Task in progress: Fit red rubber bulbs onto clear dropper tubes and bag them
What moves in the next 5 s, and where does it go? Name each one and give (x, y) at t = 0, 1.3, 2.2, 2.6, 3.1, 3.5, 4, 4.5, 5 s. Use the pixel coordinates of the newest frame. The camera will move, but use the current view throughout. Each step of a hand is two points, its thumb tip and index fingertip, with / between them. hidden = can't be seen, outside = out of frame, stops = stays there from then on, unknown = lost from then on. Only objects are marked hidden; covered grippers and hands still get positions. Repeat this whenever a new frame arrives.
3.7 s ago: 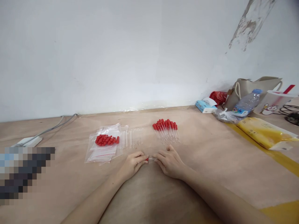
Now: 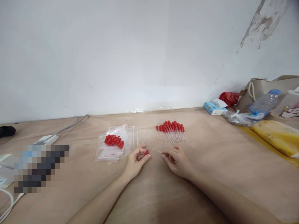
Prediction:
red rubber bulb: (146, 152) (150, 164) (158, 127) (158, 126) (158, 126) hidden hidden hidden hidden
clear dropper tube: (157, 152) (158, 163) (159, 133) hidden hidden hidden hidden hidden hidden
pile of red rubber bulbs: (114, 141) (114, 141) (114, 141) (117, 140) (127, 139) (129, 139) (130, 141) (130, 142) (125, 141)
left hand: (149, 155)/(148, 153) (154, 164)/(157, 165) (151, 161)/(152, 161) (125, 139)/(123, 135) (131, 139)/(128, 134) (132, 137)/(130, 133) (129, 136)/(129, 138) (129, 135)/(128, 138) (142, 148)/(146, 144)
right hand: (164, 156)/(161, 155) (163, 163)/(161, 167) (157, 134)/(160, 137) (151, 137)/(153, 140) (168, 144)/(170, 147) (170, 145)/(172, 148) (170, 145)/(172, 148) (170, 145)/(172, 148) (168, 148)/(165, 146)

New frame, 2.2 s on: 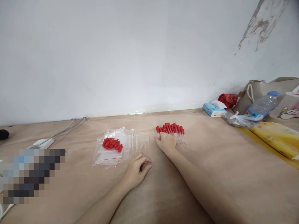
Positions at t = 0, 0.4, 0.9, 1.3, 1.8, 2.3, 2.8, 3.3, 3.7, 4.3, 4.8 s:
red rubber bulb: hidden hidden hidden hidden hidden hidden (145, 152) (147, 156) (147, 162) (148, 167) (156, 143)
clear dropper tube: hidden hidden (164, 143) (166, 145) (166, 144) (166, 144) (164, 148) (156, 157) (156, 161) (157, 165) (163, 148)
pile of red rubber bulbs: (112, 144) (115, 144) (126, 143) (128, 143) (129, 145) (130, 145) (124, 145) stops
left hand: (151, 165)/(152, 165) (124, 142)/(122, 138) (131, 142)/(127, 137) (131, 140)/(129, 136) (128, 139)/(128, 141) (128, 138)/(127, 141) (142, 152)/(145, 148) (147, 158)/(150, 158) (150, 163)/(152, 162) (153, 168)/(155, 169) (147, 162)/(147, 149)
right hand: (157, 137)/(160, 140) (151, 140)/(152, 143) (168, 147)/(170, 150) (171, 149)/(173, 151) (171, 148)/(172, 151) (171, 149)/(173, 151) (168, 152)/(166, 150) (164, 160)/(159, 159) (163, 161)/(159, 161) (163, 164)/(162, 168) (168, 151)/(168, 155)

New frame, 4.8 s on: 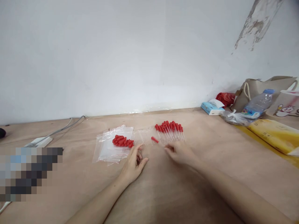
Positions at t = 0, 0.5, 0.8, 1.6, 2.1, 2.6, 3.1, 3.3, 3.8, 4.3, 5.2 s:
red rubber bulb: (155, 139) (163, 129) (157, 128) hidden hidden hidden hidden hidden hidden hidden hidden
clear dropper tube: (162, 145) (165, 134) hidden hidden hidden hidden hidden hidden hidden hidden hidden
red rubber bulb: hidden hidden hidden hidden hidden (149, 157) (148, 159) (148, 163) (148, 166) (152, 152) (154, 128)
clear dropper tube: hidden hidden hidden (157, 131) (160, 148) (159, 152) (155, 159) (156, 162) (156, 164) (159, 158) (155, 134)
left hand: (146, 158)/(145, 146) (148, 160)/(151, 161) (148, 160)/(151, 161) (138, 149)/(138, 149) (128, 147)/(129, 151) (147, 157)/(148, 154) (150, 160)/(152, 161) (150, 162)/(152, 164) (152, 167)/(154, 167) (148, 160)/(150, 150) (148, 160)/(151, 160)
right hand: (166, 148)/(167, 152) (163, 132)/(166, 137) (157, 135)/(158, 137) (159, 132)/(160, 135) (166, 152)/(163, 151) (164, 156)/(160, 153) (161, 160)/(156, 159) (162, 160)/(158, 161) (161, 162)/(159, 166) (164, 159)/(164, 165) (156, 134)/(156, 136)

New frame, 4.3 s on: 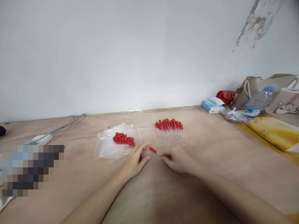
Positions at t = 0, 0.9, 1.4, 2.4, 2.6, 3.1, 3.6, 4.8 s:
red rubber bulb: (153, 149) (155, 126) stops
clear dropper tube: (159, 155) (156, 131) (156, 132) stops
red rubber bulb: hidden hidden hidden hidden (141, 142) (147, 150) (146, 153) (148, 163)
clear dropper tube: hidden hidden hidden (159, 146) (160, 145) (157, 151) (157, 154) (158, 161)
left hand: (149, 156)/(151, 147) (149, 157)/(151, 157) (148, 156)/(150, 156) (130, 140)/(132, 140) (139, 145)/(140, 142) (147, 152)/(148, 146) (150, 155)/(151, 152) (154, 165)/(155, 165)
right hand: (165, 156)/(164, 161) (156, 132)/(157, 134) (154, 132)/(155, 133) (168, 149)/(163, 148) (168, 150)/(165, 151) (165, 154)/(163, 155) (164, 156)/(162, 158) (164, 160)/(167, 165)

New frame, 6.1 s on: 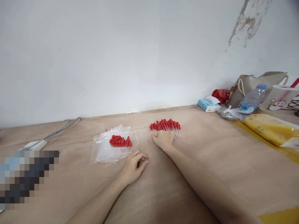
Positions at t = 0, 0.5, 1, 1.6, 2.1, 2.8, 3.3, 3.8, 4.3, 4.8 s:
clear dropper tube: hidden hidden hidden hidden (158, 144) (163, 149) (163, 148) (163, 148) (162, 152) (157, 158)
left hand: (147, 161)/(149, 160) (147, 160)/(149, 160) (147, 161)/(149, 161) (147, 161)/(148, 161) (148, 160)/(149, 160) (130, 136)/(125, 138) (128, 136)/(125, 138) (129, 135)/(126, 136) (149, 157)/(149, 155) (151, 161)/(152, 160)
right hand: (154, 134)/(157, 139) (152, 136)/(154, 139) (152, 139)/(154, 141) (152, 139)/(155, 141) (163, 146)/(162, 147) (171, 153)/(166, 150) (171, 153)/(166, 149) (171, 152)/(166, 149) (169, 155)/(165, 153) (164, 160)/(159, 158)

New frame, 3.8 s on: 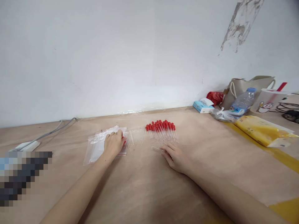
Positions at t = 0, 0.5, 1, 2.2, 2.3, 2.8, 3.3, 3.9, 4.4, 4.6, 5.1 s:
red rubber bulb: hidden (140, 158) (142, 160) (144, 157) (150, 147) (154, 129) (147, 129) hidden hidden hidden hidden
clear dropper tube: (157, 149) (156, 153) (151, 159) (152, 159) (158, 151) (157, 133) hidden hidden hidden hidden hidden
red rubber bulb: hidden hidden hidden hidden hidden (124, 145) (124, 145) (123, 144) (135, 150) (143, 157) (143, 158)
clear dropper tube: hidden hidden hidden hidden hidden hidden hidden hidden (156, 143) (155, 152) (152, 158)
left hand: (125, 136)/(122, 137) (143, 158)/(144, 155) (145, 161)/(146, 161) (144, 161)/(145, 153) (142, 159)/(142, 150) (143, 161)/(145, 161) (143, 161)/(145, 161) (124, 145)/(123, 144) (134, 152)/(136, 151) (143, 159)/(146, 154) (145, 160)/(147, 159)
right hand: (165, 153)/(160, 150) (163, 156)/(159, 154) (158, 160)/(153, 158) (159, 159)/(155, 161) (162, 153)/(159, 155) (155, 132)/(156, 137) (148, 133)/(150, 135) (143, 133)/(145, 136) (157, 143)/(154, 142) (162, 156)/(157, 154) (159, 161)/(156, 161)

